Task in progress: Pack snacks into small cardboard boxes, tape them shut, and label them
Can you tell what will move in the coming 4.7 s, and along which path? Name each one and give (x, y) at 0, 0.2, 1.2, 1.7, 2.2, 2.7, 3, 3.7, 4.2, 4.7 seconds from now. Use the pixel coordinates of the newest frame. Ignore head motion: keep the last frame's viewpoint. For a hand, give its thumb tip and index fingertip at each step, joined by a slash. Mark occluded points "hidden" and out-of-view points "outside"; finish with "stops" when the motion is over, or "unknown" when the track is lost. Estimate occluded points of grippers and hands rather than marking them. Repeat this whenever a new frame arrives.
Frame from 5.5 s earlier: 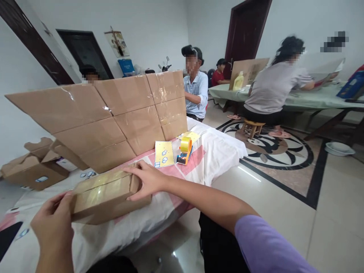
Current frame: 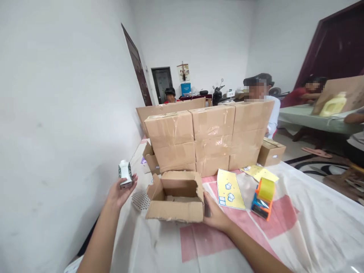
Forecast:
small cardboard box with taped flaps: (176, 197) (175, 201) (181, 223) (184, 237) (187, 236) (186, 220) (187, 221) (187, 226) (196, 224) (192, 224)
green and white snack carton: (125, 173) (125, 172) (191, 225) (191, 233) (195, 229) (195, 231) (195, 232) hidden hidden hidden
left hand: (125, 175)/(130, 174) (118, 174)/(129, 173) (179, 234)/(182, 221) (177, 242)/(184, 232) (175, 222)/(176, 220) (165, 221)/(158, 201) (164, 211)/(156, 196) (153, 207)/(159, 198) (201, 241)/(197, 216) (204, 237)/(198, 214)

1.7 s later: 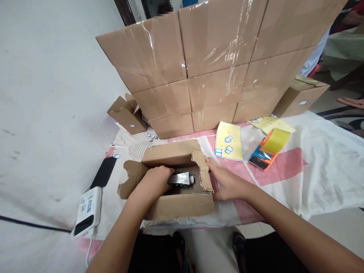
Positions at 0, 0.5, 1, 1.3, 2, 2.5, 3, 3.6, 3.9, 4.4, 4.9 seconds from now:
small cardboard box with taped flaps: (173, 182) (176, 181) (176, 168) (178, 170) (177, 173) (184, 172) (182, 172) (179, 173) (176, 174) stops
orange and blue tape dispenser with yellow roll: (270, 149) (270, 149) (270, 149) (270, 149) (270, 149) (270, 149) (270, 149) (261, 148) (247, 167) (248, 177) (267, 167)
left hand: (167, 184)/(175, 177) (155, 172)/(159, 169) (150, 169)/(145, 152) (149, 160)/(144, 148) (133, 157)/(145, 149) (186, 187)/(185, 166) (190, 184)/(186, 164) (199, 187)/(195, 168) (230, 205)/(227, 192) (279, 229)/(264, 229) (288, 240)/(256, 244)
right hand: (206, 197)/(197, 154) (209, 193)/(207, 148) (214, 166)/(198, 166) (215, 148)/(205, 131) (205, 173)/(200, 149) (209, 175)/(209, 147) (268, 157)/(281, 141) (265, 146)/(264, 143) (261, 170)/(253, 160) (282, 193)/(264, 196) (351, 166)/(300, 169)

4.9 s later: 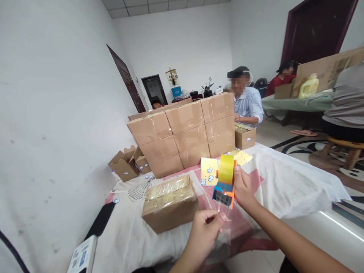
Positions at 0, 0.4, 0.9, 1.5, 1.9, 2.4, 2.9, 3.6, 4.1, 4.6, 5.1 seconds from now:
orange and blue tape dispenser with yellow roll: (225, 180) (225, 194) (223, 198) (227, 189) (225, 197) (226, 197) (228, 198) (231, 175) (227, 175) stops
strip of clear tape: (223, 213) (242, 228) (239, 216) (240, 210) (244, 214) (237, 217) (236, 223) (205, 208) (186, 190) (161, 195) (123, 201)
left hand: (226, 212)/(221, 232) (236, 225)/(236, 242) (228, 222)/(230, 235) (227, 221)/(228, 242) (230, 223)/(231, 241) (223, 219)/(230, 239) (226, 220)/(229, 241) (201, 200)/(204, 202) (175, 190)/(166, 177) (176, 198)/(170, 184) (140, 190)/(140, 197)
right hand: (235, 165)/(229, 174) (232, 173)/(230, 187) (228, 174)/(227, 188) (237, 173)/(236, 187) (235, 174)/(230, 189) (235, 174)/(230, 188) (236, 176)/(231, 190) (233, 164)/(231, 170) (216, 169)/(216, 171) (186, 185)/(185, 189) (161, 195)/(163, 197)

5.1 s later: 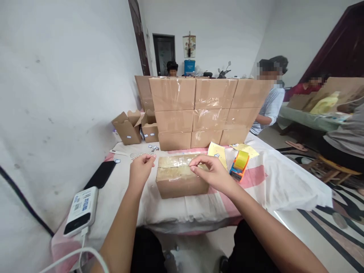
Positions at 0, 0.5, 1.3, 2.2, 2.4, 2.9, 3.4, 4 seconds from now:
strip of clear tape: (172, 162) (161, 163) (188, 163) (182, 162) stops
small blue and white label sticker: hidden hidden hidden hidden hidden (215, 162) (227, 169) (224, 172)
left hand: (155, 156)/(154, 163) (159, 160)/(157, 165) (161, 166)/(157, 167) unknown
right hand: (191, 166)/(191, 168) (165, 160)/(165, 162) (222, 155)/(222, 153) (220, 164)/(215, 161) (219, 164)/(215, 162) (216, 160)/(218, 160) (228, 170)/(228, 168) (230, 172)/(227, 173)

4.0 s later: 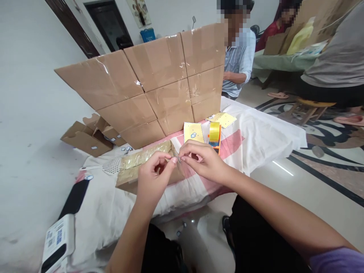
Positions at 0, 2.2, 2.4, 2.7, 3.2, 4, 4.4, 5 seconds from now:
small cardboard box with taped flaps: (148, 168) (148, 168) (148, 168) (148, 168) (148, 168) (146, 170) (153, 171) (258, 109)
strip of clear tape: (145, 158) (145, 158) (145, 158) (145, 158) (145, 158) (143, 162) (149, 161) (262, 98)
small blue and white label sticker: (178, 159) (215, 132) (216, 133) (200, 142) (182, 159) hidden hidden hidden
left hand: (174, 159)/(173, 161) (204, 138)/(201, 141) (204, 137)/(200, 136) (215, 167)/(210, 166) (223, 195)/(215, 199) (226, 214)/(219, 212) (226, 199)/(224, 197) (229, 200)/(225, 203)
right hand: (183, 158)/(179, 161) (216, 134)/(214, 129) (217, 133)/(215, 132) (201, 142)/(200, 141) (185, 160)/(183, 154) (170, 173)/(162, 140) (172, 179)/(166, 152) (263, 114)/(277, 104)

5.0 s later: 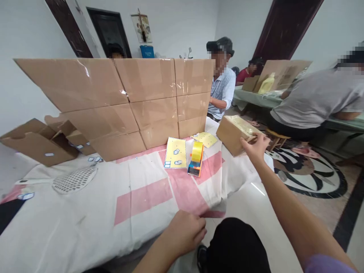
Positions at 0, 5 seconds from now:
small cardboard box with taped flaps: (237, 134) (217, 117)
small open cardboard box: (39, 143) (124, 180)
left hand: (205, 232)/(201, 235) (114, 170)/(113, 173)
right hand: (240, 140)/(251, 133) (151, 167)/(151, 173)

